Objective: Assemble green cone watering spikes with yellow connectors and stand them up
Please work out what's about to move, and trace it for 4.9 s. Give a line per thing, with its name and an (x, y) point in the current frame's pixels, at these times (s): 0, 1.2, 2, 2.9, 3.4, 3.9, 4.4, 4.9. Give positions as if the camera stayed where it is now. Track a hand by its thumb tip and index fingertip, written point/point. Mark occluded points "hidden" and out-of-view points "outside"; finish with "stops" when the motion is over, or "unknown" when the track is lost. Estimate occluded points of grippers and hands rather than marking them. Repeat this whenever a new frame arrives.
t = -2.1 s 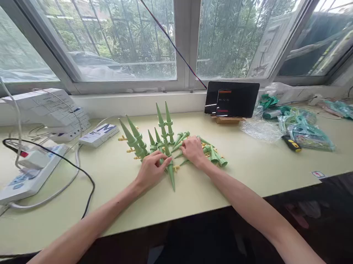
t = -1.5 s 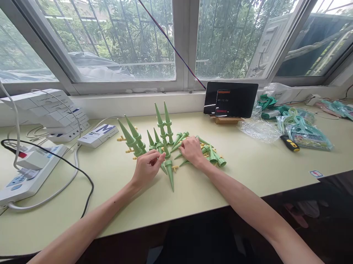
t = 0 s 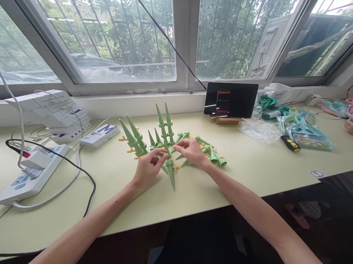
small yellow connector: (173, 149) hidden (168, 156) (172, 154) (174, 150) hidden hidden hidden
left hand: (167, 157)/(167, 153) (169, 159)/(170, 159) (165, 155)/(163, 163) (172, 163)/(170, 164) (169, 159)/(167, 158) stops
right hand: (173, 146)/(175, 150) (169, 155)/(170, 158) (169, 155)/(171, 157) (173, 151)/(173, 154) (176, 148)/(176, 151) (180, 150)/(180, 154) (178, 154)/(178, 156) (177, 155)/(177, 157)

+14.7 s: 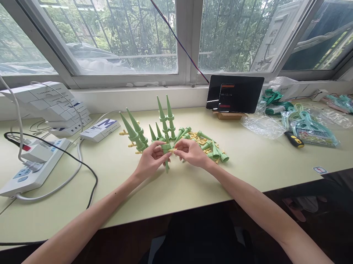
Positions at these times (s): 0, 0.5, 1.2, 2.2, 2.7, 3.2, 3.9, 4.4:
right hand: (171, 152)/(175, 151) (173, 149)/(179, 158) (174, 150)/(177, 158) (172, 153)/(175, 155) (171, 153)/(176, 154) (174, 150)/(178, 158) (174, 150)/(178, 160) (173, 153)/(176, 156)

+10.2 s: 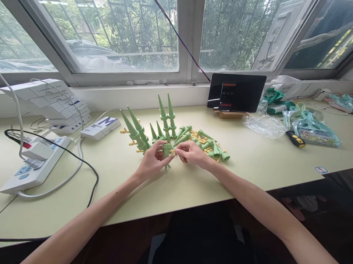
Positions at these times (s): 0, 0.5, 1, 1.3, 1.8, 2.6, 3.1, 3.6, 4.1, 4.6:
green cone spike assembly: (167, 153) (167, 152) (167, 153) (167, 153) (170, 152) (173, 157) (173, 158) (172, 158) (172, 155) (170, 148)
left hand: (175, 156)/(169, 147) (175, 157)/(169, 147) (174, 157)/(169, 147) (174, 156)/(169, 147) (174, 155)/(171, 148) (173, 155)/(172, 154) (173, 154)/(172, 153) (173, 155)/(171, 154) (169, 151)/(169, 151) (166, 146)/(163, 148)
right hand: (174, 150)/(177, 157) (174, 151)/(177, 157) (174, 151)/(177, 157) (173, 151)/(177, 157) (175, 149)/(177, 153) (178, 156)/(178, 160) (177, 157)/(177, 160) (177, 158)/(177, 160) (174, 151)/(177, 155) (172, 155)/(172, 140)

